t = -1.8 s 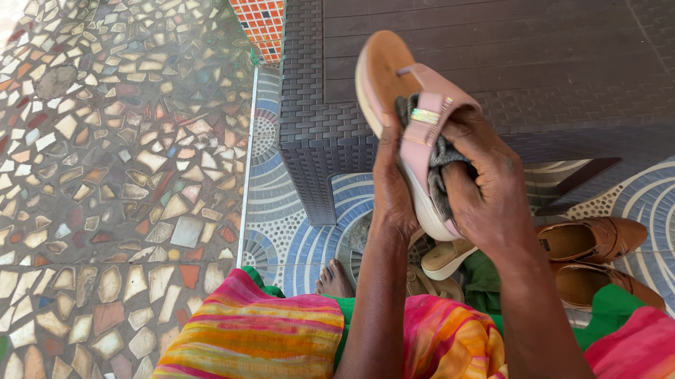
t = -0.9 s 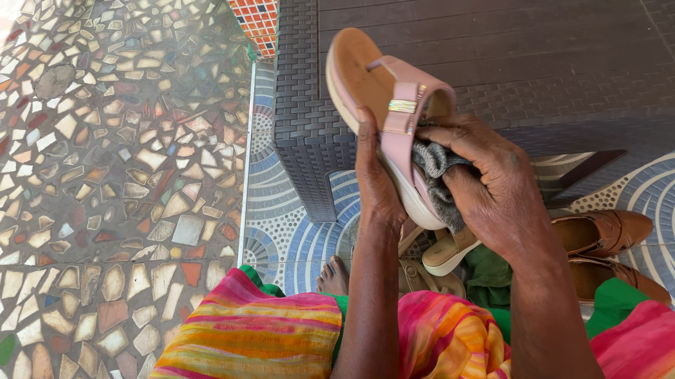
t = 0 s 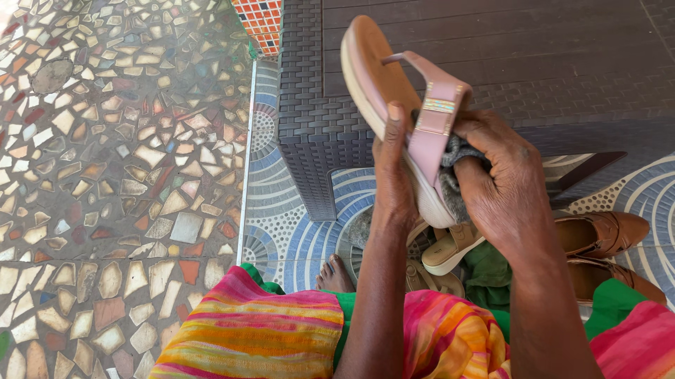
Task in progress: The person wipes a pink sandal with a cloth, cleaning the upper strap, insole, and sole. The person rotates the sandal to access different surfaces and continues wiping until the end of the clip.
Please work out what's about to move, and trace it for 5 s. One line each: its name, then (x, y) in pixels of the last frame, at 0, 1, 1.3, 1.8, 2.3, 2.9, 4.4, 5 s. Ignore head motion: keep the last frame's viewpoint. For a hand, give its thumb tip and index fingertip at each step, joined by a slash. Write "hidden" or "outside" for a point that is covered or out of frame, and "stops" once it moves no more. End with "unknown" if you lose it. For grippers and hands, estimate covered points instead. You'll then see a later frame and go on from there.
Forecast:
pink sandal: (411, 121) (437, 122) (410, 122) (437, 127) (427, 124) (388, 126) (397, 119) (403, 120)
gray wiping cloth: (454, 168) (461, 151) (440, 158) (465, 151) (454, 157) (432, 172) (445, 165) (446, 163)
left hand: (395, 112)/(426, 110) (413, 111)/(449, 108) (374, 112)/(431, 98) (410, 114)/(447, 107) (395, 117)/(434, 104) (351, 121)/(395, 105) (365, 115)/(404, 99) (370, 115)/(412, 98)
right hand: (468, 158)/(444, 126) (474, 150)/(453, 112) (439, 177)/(425, 120) (463, 153)/(445, 118) (465, 158)/(442, 119) (452, 173)/(423, 141) (457, 168)/(435, 134) (459, 166)/(436, 133)

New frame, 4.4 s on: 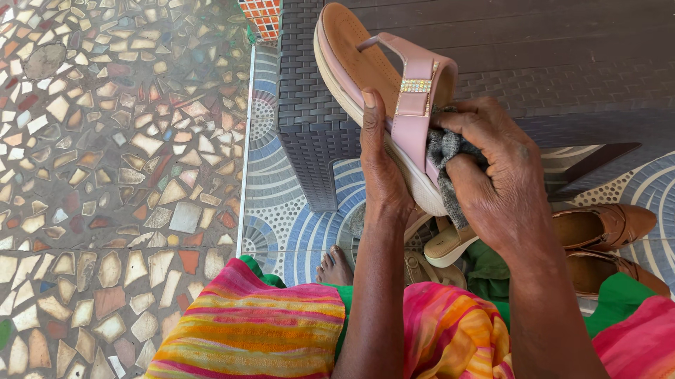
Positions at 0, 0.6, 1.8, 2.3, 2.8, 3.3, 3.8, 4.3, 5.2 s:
pink sandal: (399, 108) (404, 109) (430, 112) (419, 110) (429, 113) (433, 112) (416, 108) (433, 111) (421, 113)
gray wiping cloth: (448, 156) (449, 154) (461, 141) (455, 147) (460, 142) (463, 139) (453, 145) (463, 141) (455, 148)
left hand: (365, 104)/(405, 88) (370, 104)/(414, 87) (400, 101)/(427, 99) (389, 101)/(422, 93) (400, 98)/(431, 97) (404, 98)/(427, 94) (383, 101)/(421, 92) (400, 96)/(433, 93) (388, 99)/(434, 95)
right hand: (461, 159)/(437, 124) (462, 157)/(439, 122) (469, 147)/(445, 112) (465, 148)/(443, 120) (472, 145)/(449, 117) (473, 143)/(449, 111) (463, 148)/(441, 116) (469, 145)/(449, 116) (466, 151)/(447, 117)

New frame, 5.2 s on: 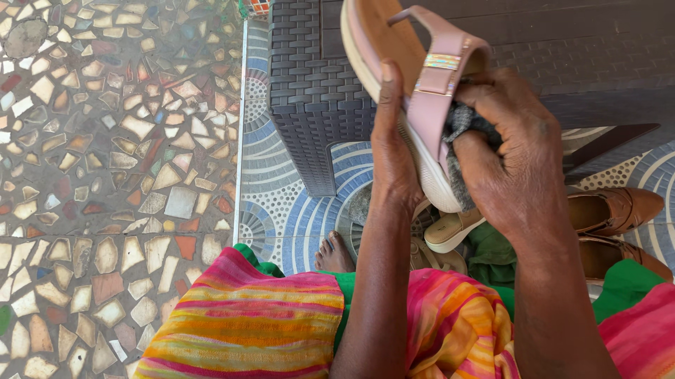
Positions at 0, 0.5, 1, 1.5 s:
pink sandal: (422, 92) (447, 94) (407, 88) (429, 90)
gray wiping cloth: (459, 128) (477, 117) (449, 130) (461, 124)
left hand: (387, 76)/(436, 72) (411, 73)/(453, 68) (368, 77)/(418, 62) (391, 74)/(434, 66)
right hand: (471, 132)/(451, 94) (482, 124)/(461, 82) (466, 138)/(442, 100) (471, 128)/(448, 92)

